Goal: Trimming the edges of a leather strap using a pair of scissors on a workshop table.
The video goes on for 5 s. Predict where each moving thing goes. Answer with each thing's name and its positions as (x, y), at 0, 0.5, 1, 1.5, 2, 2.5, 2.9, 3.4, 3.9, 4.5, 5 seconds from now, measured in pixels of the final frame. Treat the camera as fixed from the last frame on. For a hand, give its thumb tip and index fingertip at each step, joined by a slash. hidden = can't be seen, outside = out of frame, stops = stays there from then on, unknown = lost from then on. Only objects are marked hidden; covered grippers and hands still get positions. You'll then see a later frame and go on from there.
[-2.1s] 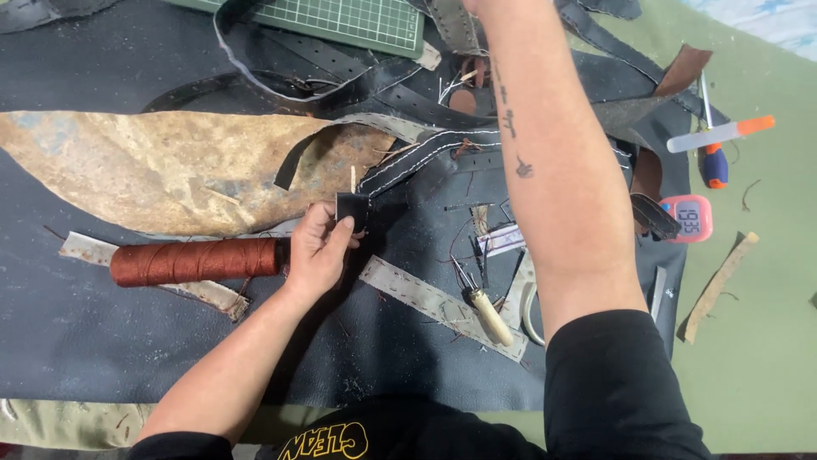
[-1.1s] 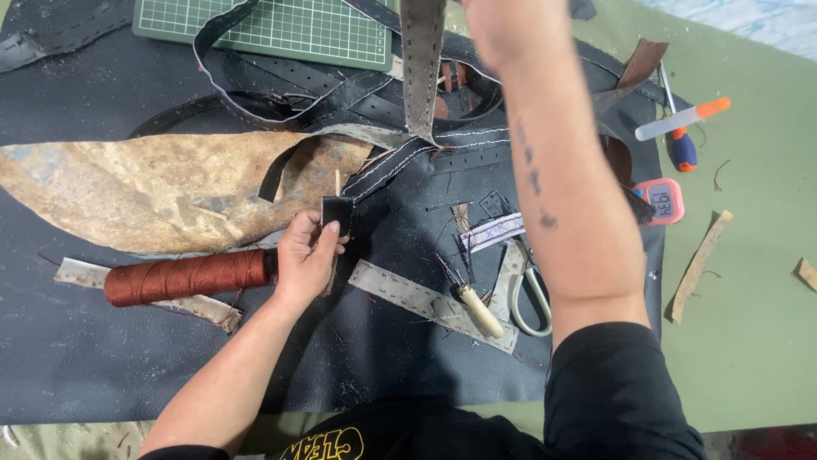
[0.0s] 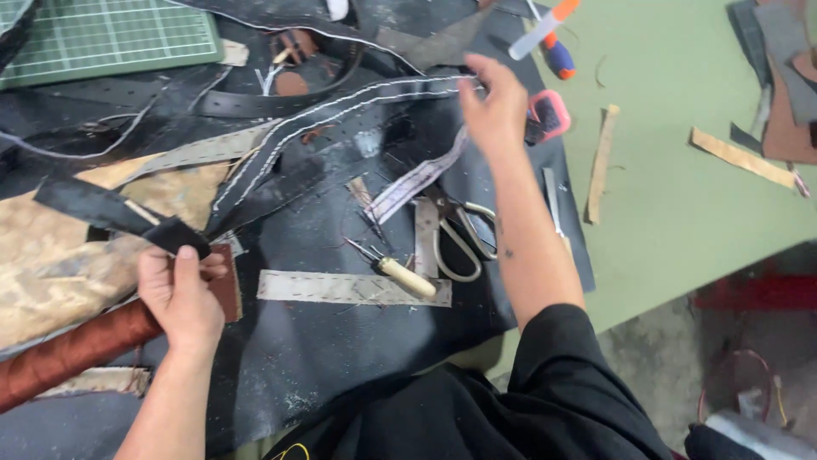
small folded black leather piece with wooden stick: (176, 238) (180, 235) (181, 243) (190, 232) (186, 228) (192, 225) (181, 233) (66, 337) (91, 333) (100, 333) (121, 325)
brown leather strip with dark grey backing: (473, 73) (474, 56) (428, 87) (368, 119) stops
tan leather scrap strip: (600, 164) (600, 164) (600, 164) (600, 164) (606, 156) (607, 181) stops
left hand: (184, 248)/(181, 254) (187, 249)/(183, 257) (195, 252)/(186, 248) (196, 248)/(183, 251) (190, 247)/(175, 249) (192, 241)/(181, 250) (184, 241)/(205, 244) (81, 340)/(75, 355) (116, 344)/(101, 356) (122, 345)/(111, 346) (131, 340)/(125, 339)
right hand: (464, 82)/(468, 57) (483, 50)/(480, 53) (429, 88)/(424, 58) (537, 138)/(532, 133) (596, 193)/(604, 185) (617, 214)/(631, 205) (623, 261)/(628, 249) (467, 292)/(466, 280) (370, 318)/(370, 304) (371, 318)/(372, 305) (367, 321)/(366, 309)

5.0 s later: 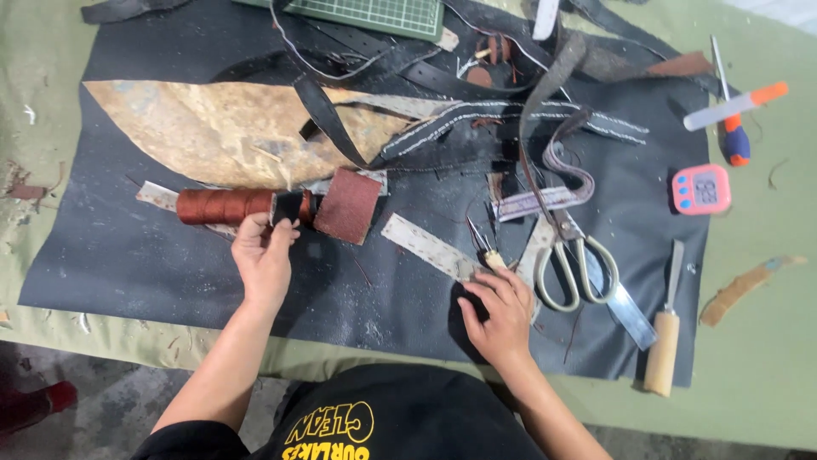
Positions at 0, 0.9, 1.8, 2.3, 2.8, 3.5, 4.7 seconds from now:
small folded black leather piece with wooden stick: (287, 207) (288, 30) (227, 187) (297, 159) (459, 85) (444, 77) (472, 99)
long black leather strap with grey backing: (380, 166) (380, 166) (390, 254) (439, 253) (453, 241) stops
left hand: (287, 222)/(284, 218) (285, 48)/(289, 42) (240, 207)/(239, 226) (293, 175)/(289, 174) (429, 104)/(441, 94) (426, 103)/(434, 95) (450, 109)/(458, 102)
right hand: (460, 297)/(464, 286) (458, 289)/(461, 283) (468, 184)/(453, 166) (587, 139)/(517, 115) (494, 136)/(492, 106) (516, 128)/(499, 128) (502, 152)/(489, 154)

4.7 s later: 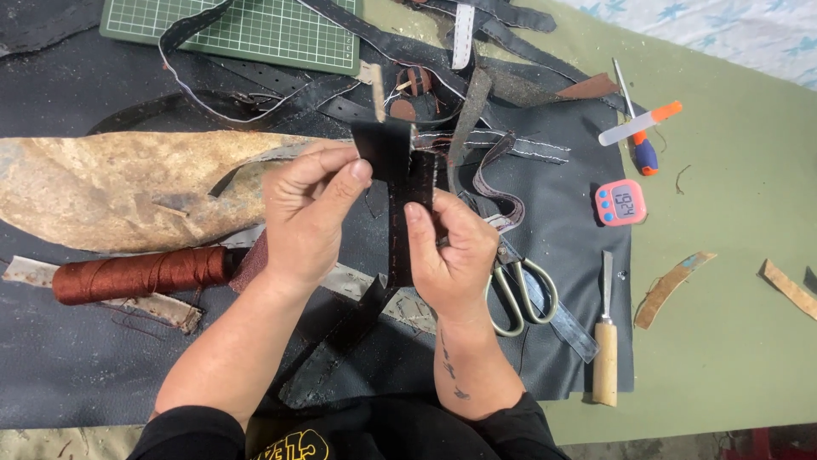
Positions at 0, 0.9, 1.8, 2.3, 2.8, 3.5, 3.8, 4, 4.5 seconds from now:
small folded black leather piece with wooden stick: (382, 148) (399, 155) (458, 181) (381, 178) (342, 177) (372, 216) (376, 225) (375, 224) (362, 211)
long black leather strap with grey backing: (383, 291) (385, 287) (395, 289) (159, 280) (154, 228) (215, 196) stops
white stitched strip with purple markings: (507, 217) (507, 217) (507, 217) (507, 217) (489, 224) (543, 197) (550, 242) (550, 241) (571, 248)
left hand: (358, 160)/(367, 152) (379, 175)/(388, 179) (419, 198)/(419, 200) (84, 192)/(77, 179) (308, 189)/(309, 176) (349, 221)/(352, 217) (354, 230)/(354, 222) (354, 228)/(354, 221) (337, 221)/(338, 195)
right hand: (419, 201)/(407, 203) (414, 203)/(397, 219) (437, 190)/(432, 181) (533, 218)/(533, 210) (490, 234)/(500, 224) (542, 211)/(546, 204) (571, 217)/(610, 212) (561, 224)/(594, 215) (520, 245)/(521, 235)

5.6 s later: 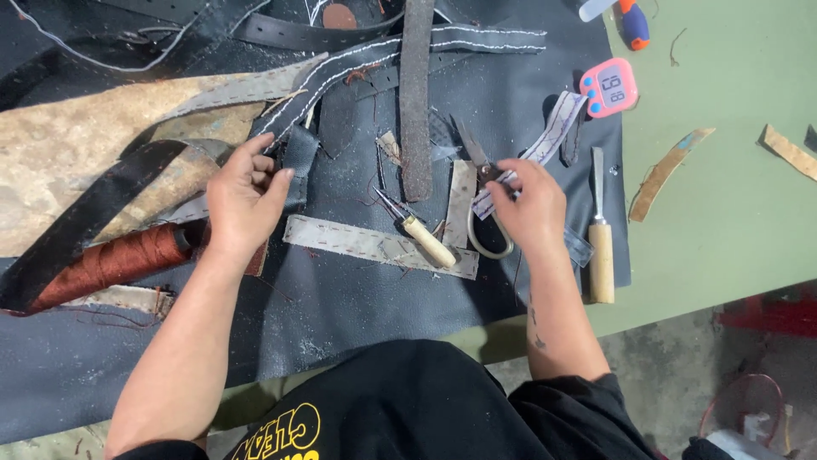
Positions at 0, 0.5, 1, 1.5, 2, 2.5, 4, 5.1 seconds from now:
large metal scissors: (488, 181) (488, 181) (501, 201) (509, 184) (401, 185) (447, 181) (438, 174) (409, 180)
short grey perforated leather strip: hidden hidden hidden hidden (287, 179) (295, 71) (334, 14) (334, 14)
left hand: (281, 172)/(269, 137) (289, 180)/(281, 147) (309, 182)/(286, 151) (295, 178)/(288, 167) (286, 173)/(289, 169) (288, 64)/(292, 57) (322, 20)/(330, 19) (259, 167)/(284, 174)
right hand: (489, 187)/(498, 167) (447, 218)/(450, 211) (499, 238)/(511, 213) (481, 213)/(489, 202) (378, 216)/(388, 199) (393, 215)/(388, 208) (392, 206)/(386, 200) (395, 207)/(391, 199)

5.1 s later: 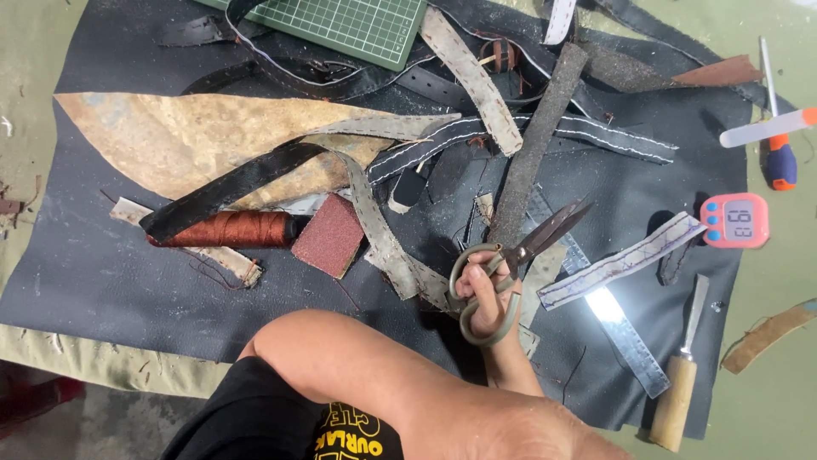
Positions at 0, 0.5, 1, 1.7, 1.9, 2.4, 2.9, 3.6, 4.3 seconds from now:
worn black leather strip with frayed beige backing: (198, 248) (198, 248) (198, 248) (198, 248) (198, 248) (198, 248) (198, 248) (206, 251) (193, 212)
left hand: (375, 199)/(391, 209) (506, 379)/(524, 381) outside (477, 392)/(478, 393) (474, 395)/(482, 399) (472, 395)/(483, 397) (449, 374)/(474, 384) (243, 286)/(225, 257) (177, 209)/(179, 229)
right hand: (473, 267)/(471, 258) (474, 268)/(471, 259) (473, 268)/(468, 259) (480, 266)/(473, 272) (479, 266)/(471, 273) (474, 269)/(469, 264) (461, 283)/(464, 257) (477, 292)/(467, 255) (457, 281)/(462, 259)

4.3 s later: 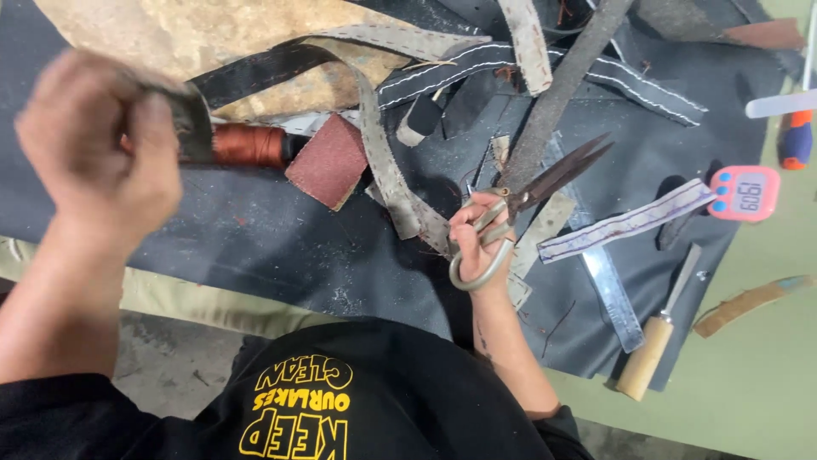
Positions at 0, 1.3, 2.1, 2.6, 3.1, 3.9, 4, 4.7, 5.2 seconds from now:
large metal scissors: (513, 207) (497, 223) (462, 240) (457, 233) (475, 231) (475, 232) stops
worn black leather strip with frayed beige backing: (172, 109) (449, 91) (437, 22) (486, 28) (516, 43) (525, 51) (525, 52) (527, 58) (536, 55)
left hand: (155, 95)/(157, 121) (450, 138)/(459, 139) (442, 59)/outside (478, 100)/(480, 30) (501, 122)/(504, 71) (504, 125)/(516, 79) (503, 127)/(516, 77) (508, 126)/(516, 82) (502, 125)/(531, 77)
right hand: (464, 222)/(471, 200) (453, 227)/(467, 204) (441, 293)/(432, 220) (447, 299)/(426, 228) (462, 292)/(439, 224) (474, 294)/(444, 245) (478, 297)/(445, 249) (473, 292)/(445, 255) (469, 277)/(445, 256)

